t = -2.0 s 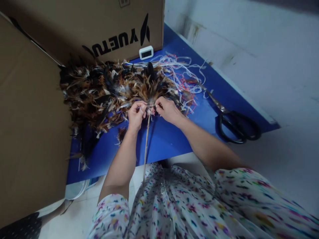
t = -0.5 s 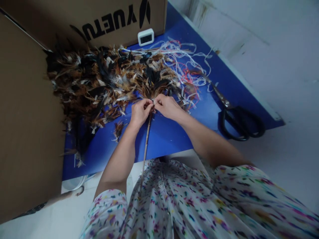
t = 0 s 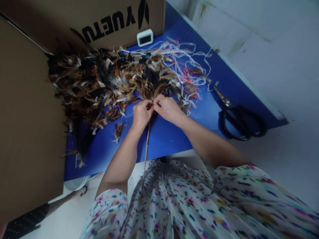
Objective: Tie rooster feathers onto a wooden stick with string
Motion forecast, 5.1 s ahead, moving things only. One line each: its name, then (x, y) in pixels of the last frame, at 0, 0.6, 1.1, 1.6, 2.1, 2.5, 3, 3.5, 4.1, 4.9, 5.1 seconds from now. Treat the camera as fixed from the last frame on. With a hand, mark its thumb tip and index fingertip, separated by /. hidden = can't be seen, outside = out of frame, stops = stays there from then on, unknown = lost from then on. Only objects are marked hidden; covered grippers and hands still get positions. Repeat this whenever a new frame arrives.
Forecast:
right hand: (156, 105)/(154, 104) (160, 101)/(157, 98) (156, 102)/(151, 103) (161, 99)/(156, 97) (157, 103)/(151, 102) (156, 103)/(153, 105) (157, 105)/(154, 108) (160, 93)/(156, 94) (156, 105)/(149, 103) (157, 104)/(151, 101) (157, 104)/(151, 100)

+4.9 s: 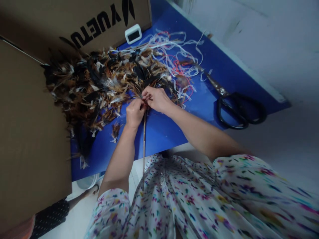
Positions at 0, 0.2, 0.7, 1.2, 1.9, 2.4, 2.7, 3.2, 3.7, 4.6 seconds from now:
wooden stick with feather bundle: (146, 108) (146, 108) (145, 107) (146, 107) (146, 108) (146, 107) (146, 107) (146, 108) (145, 107) (137, 100)
white tying string: (145, 100) (145, 100) (145, 100) (145, 99) (145, 103) (145, 102) (146, 103) (146, 104) (146, 102) (138, 99)
left hand: (142, 104)/(143, 107) (142, 104)/(143, 106) (142, 103)/(144, 104) (142, 102)/(143, 104) (143, 102)/(143, 104) (143, 102)/(143, 104) (143, 103)/(142, 106) (142, 105)/(141, 107) (141, 105)/(140, 106) (140, 103)/(137, 107)
right hand: (150, 101)/(143, 99) (150, 101)/(143, 99) (148, 100)/(144, 97) (148, 101)/(146, 94) (145, 103)/(149, 92) (146, 103)/(147, 92) (148, 103)/(148, 94) (150, 102)/(150, 94) (151, 101)/(151, 94) (155, 80)/(156, 77)

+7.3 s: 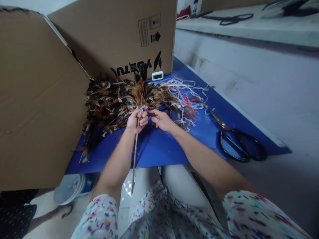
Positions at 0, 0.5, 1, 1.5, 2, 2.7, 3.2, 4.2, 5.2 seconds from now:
wooden stick with feather bundle: (140, 110) (137, 109) (137, 110) (141, 112) (145, 112) (148, 114) (140, 110) (140, 108) (150, 114)
dark brown feather tuft: (178, 118) (178, 118) (178, 118) (178, 118) (178, 118) (178, 118) (178, 118) (169, 103) (174, 105)
left hand: (138, 107)/(146, 108) (135, 106)/(142, 106) (135, 107)/(141, 107) (141, 109)/(147, 111) (145, 110)/(150, 112) (148, 111)/(151, 115) (138, 107)/(145, 108) (138, 105)/(145, 108) (146, 108)/(150, 117)
right hand: (150, 120)/(146, 118) (150, 122)/(151, 124) (156, 109)/(158, 111) (153, 113)/(155, 115) (153, 125)/(153, 126) (154, 127)/(152, 127) (158, 120)/(155, 120) (163, 109)/(161, 108) (147, 128)/(151, 126)

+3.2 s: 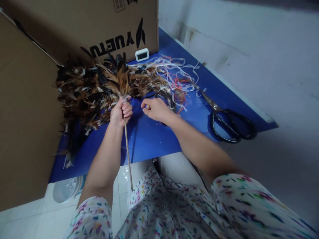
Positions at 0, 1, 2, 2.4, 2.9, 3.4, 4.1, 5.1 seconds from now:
wooden stick with feather bundle: (123, 100) (122, 97) (135, 103) (140, 97) (140, 96) (141, 98) (136, 103) (144, 107)
dark brown feather tuft: (169, 102) (158, 86) (161, 89) hidden hidden hidden hidden hidden
left hand: (121, 97)/(128, 97) (119, 93)/(127, 96) (129, 97)/(136, 107) (133, 99)/(137, 104) (138, 103)/(141, 106) (136, 99)/(145, 103) (131, 95)/(143, 100) (145, 101)/(145, 109)
right hand: (145, 109)/(142, 109) (150, 96)/(148, 95) (132, 120)/(137, 118) (139, 110)/(135, 107) (142, 107)/(136, 108) (143, 109)/(137, 108) (139, 119)/(138, 119) (111, 133)/(107, 136)

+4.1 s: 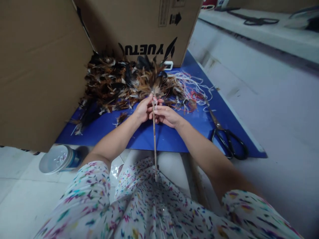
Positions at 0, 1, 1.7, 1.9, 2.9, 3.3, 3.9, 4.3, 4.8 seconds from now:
wooden stick with feather bundle: (154, 100) (158, 105) (160, 105) (161, 104) (158, 105) (159, 105) (156, 109) (154, 108) (153, 103)
light brown feather: hidden hidden hidden hidden hidden hidden (115, 91) (142, 101) (148, 91)
left hand: (152, 92)/(160, 99) (160, 101)/(159, 107) (161, 101)/(162, 106) (163, 101)/(164, 106) (162, 104)/(160, 106) (160, 103)/(160, 106) (159, 104)/(158, 103) (155, 103)/(156, 102) (152, 97)/(155, 100)
right hand: (153, 112)/(151, 113) (123, 118)/(118, 120) (86, 123)/(86, 124) (88, 123)/(93, 125) (79, 108)/(82, 111) (77, 100)/(77, 103) (118, 86)/(125, 84) (152, 101)/(149, 100) (155, 96)/(154, 95)

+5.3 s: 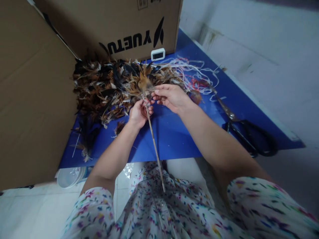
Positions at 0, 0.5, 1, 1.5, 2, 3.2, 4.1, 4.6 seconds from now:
light brown feather: (146, 85) (145, 92) (149, 89) (149, 90) (152, 90) (150, 91) hidden hidden
left hand: (143, 99)/(148, 101) (145, 100)/(146, 101) (146, 99)/(148, 103) (146, 100)/(150, 103) (149, 103)/(151, 102) (151, 105)/(151, 103) (153, 101)/(154, 104) (152, 102)/(155, 107)
right hand: (154, 93)/(153, 89) (153, 99)/(152, 98) (148, 100)/(151, 103) (148, 102)/(151, 104) (151, 98)/(153, 99) (144, 100)/(151, 99) (146, 100)/(154, 101) unknown

